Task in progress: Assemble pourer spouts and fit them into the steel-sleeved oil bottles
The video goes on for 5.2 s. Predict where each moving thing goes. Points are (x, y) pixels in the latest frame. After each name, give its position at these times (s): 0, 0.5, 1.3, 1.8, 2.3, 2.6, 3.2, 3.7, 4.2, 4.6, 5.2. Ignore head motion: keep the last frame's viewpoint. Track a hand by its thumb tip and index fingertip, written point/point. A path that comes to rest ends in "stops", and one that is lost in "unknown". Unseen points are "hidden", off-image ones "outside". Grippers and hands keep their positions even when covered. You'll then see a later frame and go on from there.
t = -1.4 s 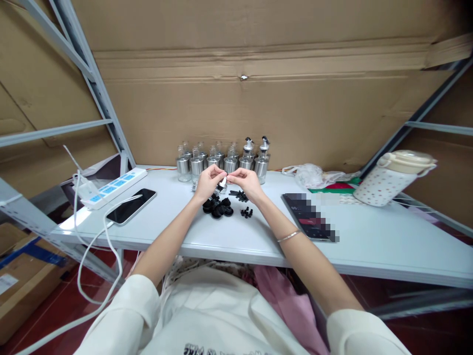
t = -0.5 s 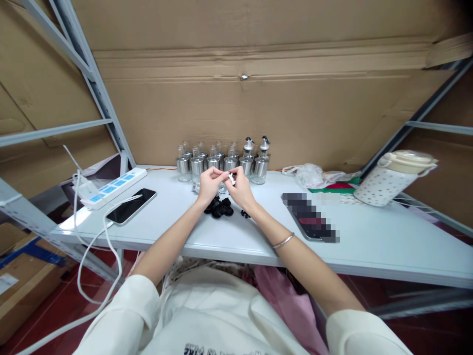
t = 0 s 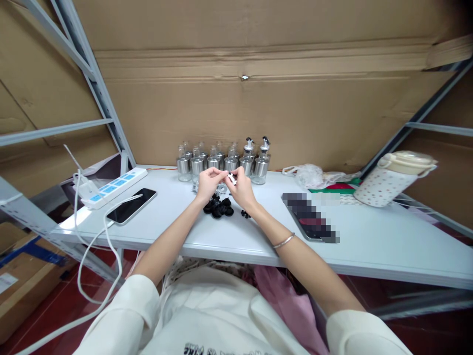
steel-sleeved glass oil bottle: (231, 164) (231, 164) (231, 164) (231, 164) (231, 164) (230, 166) (245, 175) (237, 212) stops
silver pourer spout with black fittings: (231, 178) (233, 177) (233, 177) (233, 177) (236, 159) (233, 154) (251, 156) (251, 185) (243, 180) stops
left hand: (230, 171)/(223, 176) (229, 174)/(227, 169) (227, 176)/(230, 173) (226, 176)/(229, 171) (222, 174)/(224, 170) (220, 174)/(223, 170) (237, 184)/(231, 167) (247, 221)/(238, 203) stops
right hand: (226, 177)/(232, 176) (226, 177)/(234, 175) (229, 178)/(236, 173) (229, 178)/(237, 175) (235, 160)/(233, 149) (231, 154)/(229, 151) (251, 158)/(246, 156) (248, 184)/(248, 187) (243, 153)/(247, 166) (237, 155)/(255, 172) (241, 160)/(257, 173)

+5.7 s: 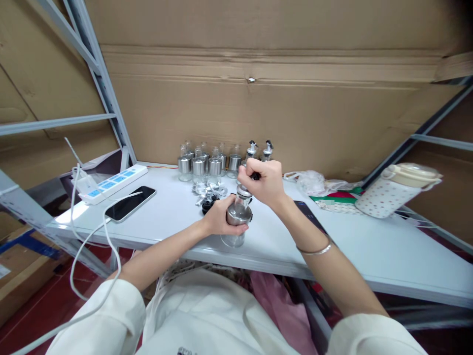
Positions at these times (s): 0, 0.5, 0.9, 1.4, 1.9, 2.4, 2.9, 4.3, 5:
steel-sleeved glass oil bottle: (237, 221) (237, 220) (240, 222) (244, 214) (238, 162) (235, 168) stops
silver pourer spout with black fittings: (245, 189) (244, 192) (249, 190) (249, 182) (239, 136) (237, 148) stops
left hand: (247, 228)/(239, 209) (247, 228)/(239, 208) (249, 227)/(244, 200) (254, 192)/(252, 169) (240, 148)/(241, 136) (236, 155)/(239, 139) (233, 158)/(233, 138) (223, 195)/(226, 184) (219, 191)/(224, 188)
right hand: (242, 169)/(258, 181) (237, 179)/(248, 185) (277, 160)/(269, 166) (270, 163)/(266, 168) (269, 165)/(264, 169) (262, 168)/(260, 170) (252, 173)/(250, 175) (237, 182)/(240, 194) (238, 182)/(239, 193)

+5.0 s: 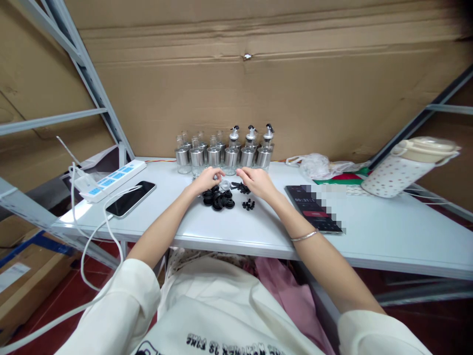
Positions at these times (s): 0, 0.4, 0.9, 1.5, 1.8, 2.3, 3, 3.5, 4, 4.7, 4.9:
silver pourer spout body: (222, 181) (225, 182) (226, 174) (231, 176) (230, 176) (230, 176) (233, 171) (236, 175) stops
small black spout cap: hidden hidden hidden hidden hidden hidden (245, 194) (242, 174) (245, 168) stops
left hand: (219, 181)/(225, 178) (223, 183)/(224, 181) (225, 176)/(225, 175) (229, 176)/(228, 179) (227, 180)/(225, 181) (227, 180)/(225, 182) (227, 177)/(228, 177) (229, 176)/(230, 178) (231, 174)/(233, 176) stops
right hand: (237, 171)/(240, 182) (231, 182)/(229, 187) (232, 174)/(226, 178) (239, 169)/(237, 169) (246, 194)/(245, 193) (250, 201)/(247, 201) (245, 199)/(248, 200) (241, 175)/(242, 178) (246, 167)/(245, 167) (248, 169)/(248, 169) (247, 170)/(249, 170)

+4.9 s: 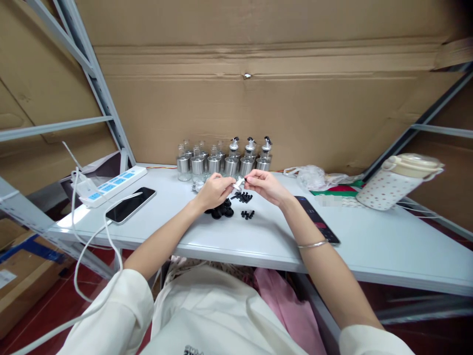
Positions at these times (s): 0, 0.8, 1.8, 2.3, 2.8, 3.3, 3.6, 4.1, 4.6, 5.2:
silver pourer spout body: (239, 184) (238, 185) (240, 186) (236, 183) (237, 183) (238, 184) (237, 184) (239, 180) (242, 178) (243, 176)
round black spout stopper: hidden hidden hidden hidden hidden hidden hidden hidden (226, 197) (237, 180)
left hand: (232, 185)/(235, 186) (232, 186)/(237, 186) (234, 190)/(233, 195) (231, 184)/(232, 187) (233, 185)/(233, 188) (232, 185)/(232, 189) (231, 185)/(232, 188) (231, 201)/(230, 198) (231, 197)/(232, 196) (235, 180)/(229, 180)
right hand: (247, 180)/(248, 180) (249, 181)/(239, 177) (246, 180)/(240, 181) (246, 178)/(237, 177) (245, 178)/(235, 177) (244, 177)/(237, 178) (244, 176)/(236, 178) (244, 174)/(239, 177) (250, 164)/(247, 172) (248, 168)/(245, 172)

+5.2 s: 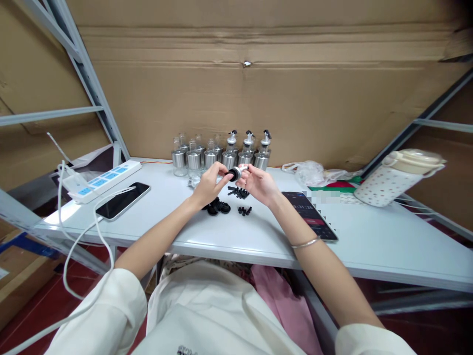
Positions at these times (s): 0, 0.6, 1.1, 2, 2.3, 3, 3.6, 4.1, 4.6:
silver pourer spout body: (241, 171) (243, 169) (242, 168) (239, 170) (238, 171) (231, 182) (230, 186) stops
left hand: (231, 175)/(226, 175) (229, 178)/(232, 172) (229, 181)/(232, 169) (228, 178)/(235, 166) (226, 176)/(233, 167) (229, 178)/(231, 171) (227, 183)/(222, 187) stops
right hand: (246, 163)/(243, 167) (249, 160)/(246, 164) (248, 161)/(244, 164) (244, 167)/(240, 167) (245, 168)/(240, 168) (232, 180)/(232, 173) (231, 185)/(230, 175) (229, 188)/(232, 180) (230, 188)/(234, 179)

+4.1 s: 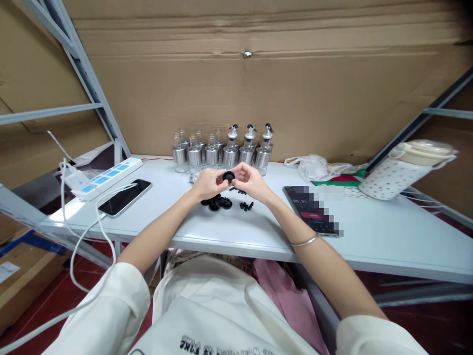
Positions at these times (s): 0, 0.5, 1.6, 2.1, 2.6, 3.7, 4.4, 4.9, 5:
silver pourer spout body: (229, 183) (231, 183) (230, 165) (228, 170) (231, 171) (232, 177) stops
thin black spout lever: hidden hidden hidden (245, 185) (236, 175) stops
left hand: (226, 182)/(220, 185) (227, 181)/(220, 184) (223, 175)/(228, 170) (220, 178)/(226, 173) (223, 180)/(229, 175) (224, 184)/(237, 166) stops
right hand: (230, 184)/(233, 175) (231, 183)/(235, 174) (243, 178)/(240, 180) (247, 188)/(245, 191) (244, 179)/(242, 176) (245, 176)/(242, 171) (244, 175)/(240, 172) (238, 175)/(242, 172) (238, 175)/(242, 172)

